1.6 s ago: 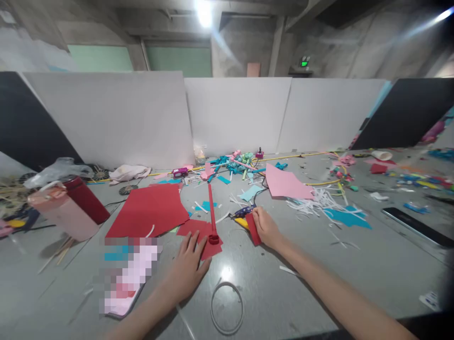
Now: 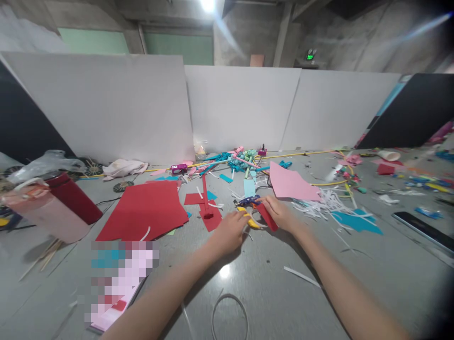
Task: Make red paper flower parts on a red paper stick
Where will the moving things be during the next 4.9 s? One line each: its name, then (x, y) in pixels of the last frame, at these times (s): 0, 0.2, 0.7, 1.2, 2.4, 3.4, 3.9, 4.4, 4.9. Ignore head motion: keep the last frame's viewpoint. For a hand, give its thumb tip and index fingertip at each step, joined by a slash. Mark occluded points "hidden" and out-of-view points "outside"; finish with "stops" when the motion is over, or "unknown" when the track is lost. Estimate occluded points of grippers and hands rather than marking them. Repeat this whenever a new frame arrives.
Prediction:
red paper strip with white tape: (267, 217) (266, 218) (256, 217) (264, 210) (263, 208) (264, 204) (264, 204) (265, 204) (238, 209)
yellow utility knife: (249, 219) (244, 213) (241, 212) (227, 200) (219, 180) stops
thin tape ring: (258, 221) (257, 223) (255, 226) (240, 209) (222, 185) stops
smartphone with pale pink case: (122, 288) (122, 288) (122, 288) (122, 288) (122, 288) (136, 271) (137, 267) (142, 214) (146, 213)
dark blue glue gun: (248, 201) (248, 201) (248, 200) (257, 194) (257, 199) (259, 193) (260, 193) (261, 191) (267, 197)
left hand: (239, 228)/(250, 219) (252, 237)/(265, 226) (250, 232)/(254, 226) (237, 217)/(239, 213) (226, 247)/(232, 239) (150, 279)/(131, 254) (140, 275)/(127, 261) (151, 219)/(133, 205) (198, 209)/(200, 207)
right hand: (263, 201)/(258, 204) (262, 203)/(255, 205) (255, 205)/(252, 208) (265, 198)/(261, 201) (263, 201)/(262, 205) (266, 197)/(264, 195) (268, 196)/(264, 195) (270, 195)/(266, 196) (240, 196)/(238, 200)

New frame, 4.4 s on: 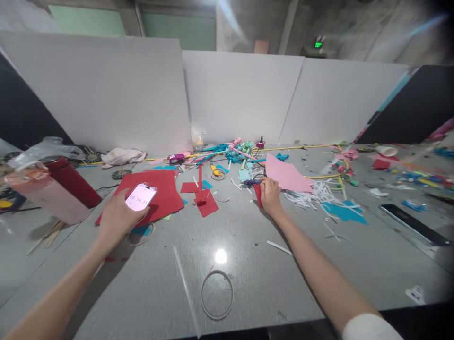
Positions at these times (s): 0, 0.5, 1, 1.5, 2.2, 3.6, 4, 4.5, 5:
red paper strip with white tape: (258, 194) (231, 196) (207, 189) (208, 189) (205, 193) (211, 194) stops
left hand: (148, 204)/(130, 190) (193, 195)/(195, 194) (212, 191)/(211, 195) (212, 190)/(212, 197) (200, 185)/(200, 191) (209, 190)/(209, 194) stops
right hand: (263, 185)/(259, 185) (233, 184)/(231, 188) (218, 183)/(216, 188) (212, 186)/(214, 192) (212, 189)/(213, 194) (216, 186)/(215, 190) (212, 191)/(209, 188) (212, 190)/(210, 190) (212, 193)/(206, 191)

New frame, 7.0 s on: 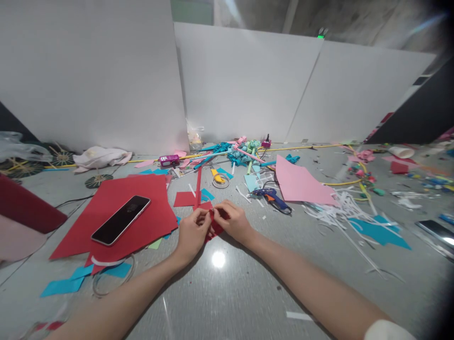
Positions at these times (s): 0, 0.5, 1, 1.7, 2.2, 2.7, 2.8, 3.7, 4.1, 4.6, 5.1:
red paper strip with white tape: (214, 219) (214, 219) (214, 218) (215, 212) (222, 210) (208, 197) (208, 196) (200, 199) (200, 199) (201, 200) (203, 201)
left hand: (213, 212)/(213, 218) (213, 212)/(214, 216) (211, 211)/(213, 213) (223, 219)/(215, 207) (222, 219)/(219, 232) (209, 208)/(210, 219) (210, 209)/(210, 217) (212, 212)/(210, 220) stops
right hand: (216, 212)/(212, 212) (215, 212)/(210, 212) (213, 211)/(213, 212) (221, 201)/(222, 209) (232, 194)/(234, 208) (211, 215)/(212, 221) (212, 213)/(213, 220) (215, 211)/(209, 209) (215, 212)/(209, 211) (214, 213)/(208, 213) (213, 214)/(209, 215)

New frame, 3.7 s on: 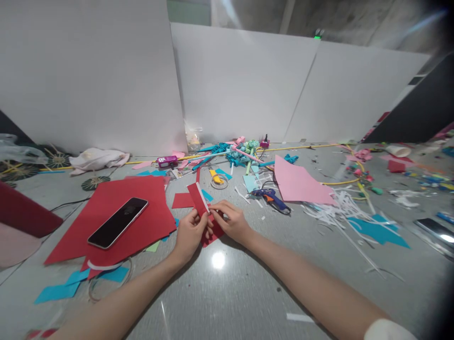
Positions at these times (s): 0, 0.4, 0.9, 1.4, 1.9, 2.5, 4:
red paper strip with white tape: (199, 200) (198, 201) (200, 202) (202, 203) (202, 203) (202, 202) (204, 217)
left hand: (210, 213)/(208, 221) (210, 212)/(208, 222) (210, 213)/(208, 225) (211, 214)/(207, 224) (210, 215)/(207, 224) (211, 214)/(208, 223) (200, 216)/(198, 222)
right hand: (214, 213)/(207, 211) (213, 213)/(208, 212) (212, 214)/(207, 214) (212, 215)/(207, 216) (212, 215)/(208, 217) (214, 212)/(212, 214) (205, 224)/(203, 209)

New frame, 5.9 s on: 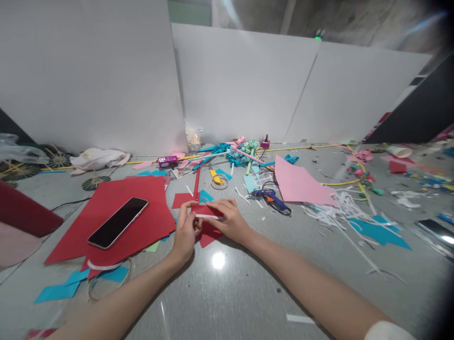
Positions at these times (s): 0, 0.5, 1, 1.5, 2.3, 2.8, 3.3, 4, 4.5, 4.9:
red paper strip with white tape: (206, 212) (207, 208) (206, 206) (208, 212) (213, 213) stops
left hand: (197, 210)/(198, 205) (209, 210)/(207, 208) (204, 207)/(203, 207) (214, 213)/(211, 217) (216, 216)/(215, 229) (214, 212)/(218, 220) (216, 215)/(218, 221) (212, 212)/(212, 221) (214, 213)/(213, 221) (216, 214)/(213, 225)
right hand: (206, 219)/(205, 204) (209, 213)/(206, 207) (214, 206)/(214, 202) (215, 206)/(214, 204) (215, 204)/(216, 211) (221, 198)/(218, 202) (215, 206)/(214, 211) (212, 209)/(214, 216) (216, 202)/(216, 216) (214, 206)/(205, 212)

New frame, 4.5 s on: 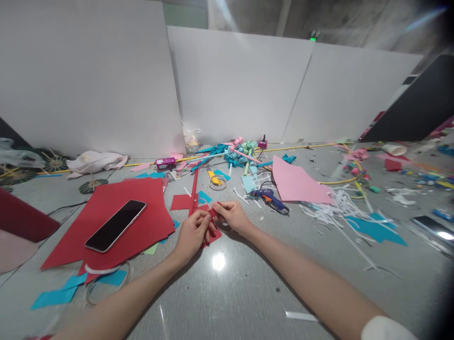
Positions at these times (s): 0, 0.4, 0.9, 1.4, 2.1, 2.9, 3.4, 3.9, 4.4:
left hand: (212, 214)/(212, 222) (214, 215)/(212, 226) (216, 215)/(214, 228) (214, 215)/(211, 228) (218, 220)/(216, 233) (217, 219)/(211, 236) (215, 216)/(215, 230) (215, 214)/(217, 226) (214, 214)/(213, 227)
right hand: (214, 203)/(214, 217) (212, 207)/(204, 213) (223, 194)/(214, 202) (212, 206)/(217, 219) (222, 195)/(223, 216) (224, 195)/(225, 217) (216, 200)/(221, 212) (217, 202)/(216, 211) (215, 202)/(214, 211)

